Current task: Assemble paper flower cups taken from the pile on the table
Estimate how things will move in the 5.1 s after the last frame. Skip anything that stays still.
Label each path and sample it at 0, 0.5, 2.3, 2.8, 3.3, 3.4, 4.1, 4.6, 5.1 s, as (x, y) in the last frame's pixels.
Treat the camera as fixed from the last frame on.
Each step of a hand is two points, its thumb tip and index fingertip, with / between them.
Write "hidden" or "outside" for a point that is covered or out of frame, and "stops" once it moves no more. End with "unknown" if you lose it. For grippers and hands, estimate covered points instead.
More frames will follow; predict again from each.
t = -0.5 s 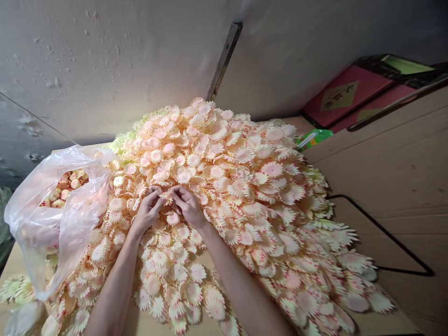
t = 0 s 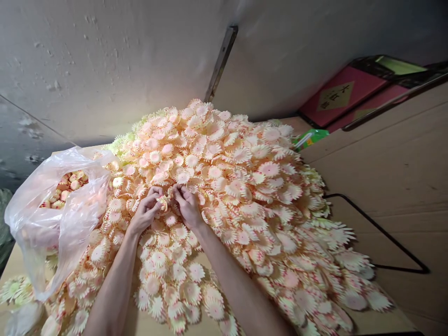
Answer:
small stack of paper flower cups: (163, 201) (151, 194) (153, 196) (156, 195) (160, 201) (162, 202) (165, 204) (169, 202) (170, 203)
left hand: (163, 202)/(163, 206) (152, 198)/(151, 191) (155, 196)/(153, 194) (155, 196)/(154, 192) (159, 201)/(161, 202) (161, 204)/(162, 204) (166, 208)/(171, 206) (166, 206)/(167, 211) (164, 207)/(166, 208)
right hand: (172, 189)/(172, 192) (167, 194)/(162, 196) unknown

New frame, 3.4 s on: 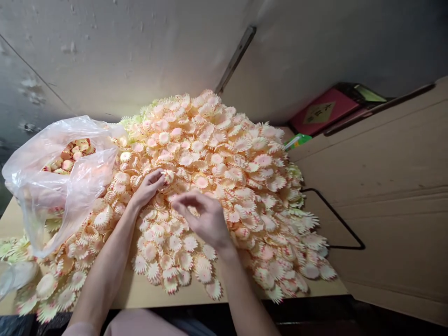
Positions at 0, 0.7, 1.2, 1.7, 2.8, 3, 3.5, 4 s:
small stack of paper flower cups: (167, 177) (171, 179) (174, 177) (174, 178) (163, 166) (164, 173) (168, 174) (160, 174)
left hand: (167, 178)/(166, 180) (172, 181)/(175, 181) (172, 180)/(170, 186) (170, 180)/(169, 183) (160, 173)/(159, 174) (161, 172)/(164, 178) (168, 178)/(166, 182) (159, 176)/(159, 183)
right hand: (171, 213)/(172, 211) (178, 182)/(175, 183) (183, 178)/(180, 180) (185, 175)/(181, 176) (167, 157)/(168, 162) (164, 167)/(165, 170) (174, 159)/(173, 166) (169, 154)/(168, 161)

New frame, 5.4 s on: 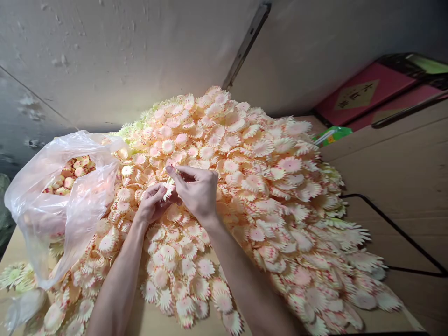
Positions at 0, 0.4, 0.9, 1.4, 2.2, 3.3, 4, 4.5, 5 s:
small stack of paper flower cups: (167, 190) (173, 191) (165, 186) (170, 185) (182, 183) (175, 188) (175, 185) (163, 187) (173, 189)
left hand: (165, 189)/(163, 200) (169, 193)/(171, 197) (162, 182)/(162, 198) (170, 187)/(165, 187) (176, 190)/(177, 180) (174, 191)/(171, 185) (172, 193)/(168, 193) (163, 192)/(154, 193) (171, 192)/(161, 186)
right hand: (168, 166)/(171, 180) (207, 150)/(208, 150) (179, 171)/(187, 178) (181, 179)/(175, 178) (182, 167)/(195, 183) (171, 178)/(183, 194) (180, 158)/(177, 171) (169, 182)/(170, 172) (174, 174)/(175, 174)

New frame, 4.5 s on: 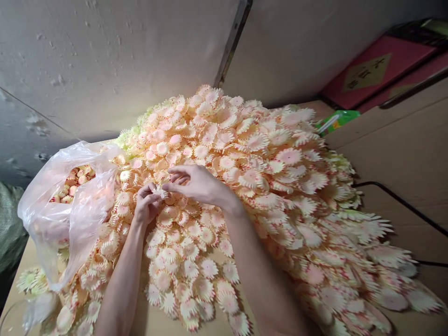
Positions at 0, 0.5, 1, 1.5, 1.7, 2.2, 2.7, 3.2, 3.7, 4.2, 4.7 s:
small stack of paper flower cups: (160, 190) (169, 191) (171, 184) (163, 187) (165, 186) (167, 185) (167, 186) (165, 187) (168, 188) stops
left hand: (161, 195)/(153, 196) (167, 195)/(159, 189) (161, 189)/(163, 184) (168, 194)/(163, 189) (167, 191)/(162, 190) (165, 191)/(165, 188) (163, 191)/(162, 187) (172, 198)/(160, 188) (174, 196)/(166, 191) (170, 193)/(164, 195) (168, 190)/(167, 191)
right hand: (164, 186)/(166, 175) (166, 177)/(170, 177) (172, 176)/(176, 168) (157, 188)/(163, 182) (168, 191)/(165, 183) (171, 187)/(169, 182) (170, 188)/(169, 184) (162, 193)/(171, 183) (174, 189)/(171, 185) (168, 185)/(169, 185) (177, 190)/(172, 184)

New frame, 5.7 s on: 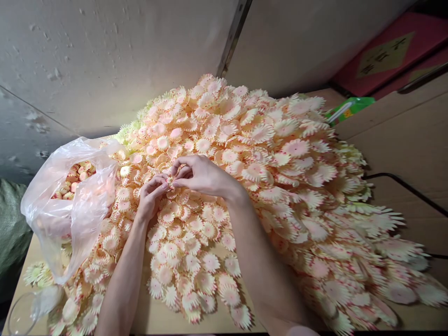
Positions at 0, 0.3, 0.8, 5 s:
left hand: (167, 185)/(167, 188) (166, 186)/(164, 187) (167, 188)/(165, 188) (169, 189)/(151, 212)
right hand: (175, 184)/(173, 178) (176, 184)/(177, 178) (184, 165)/(184, 163) outside

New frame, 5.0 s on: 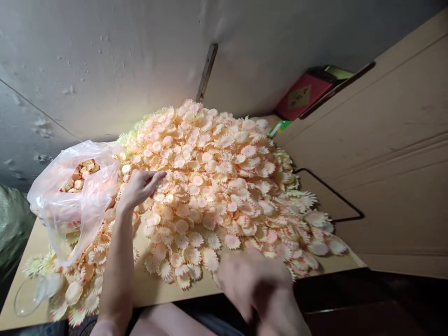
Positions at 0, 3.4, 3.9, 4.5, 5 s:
bunch of red-edged stacked flower cups: hidden (152, 155) (242, 208) (189, 239) (189, 241)
cluster of loose paper flower cups: (175, 245) (175, 245) (163, 228) (141, 226) (139, 224)
left hand: (168, 173)/(153, 193) (172, 204)/(170, 187) (187, 243)/(201, 227) (154, 219)/(160, 215) (171, 275)/(169, 264)
right hand: (219, 302)/(242, 319) (151, 166)/(149, 154) (241, 220)/(237, 210) (198, 245)/(181, 242) (199, 244)/(191, 224)

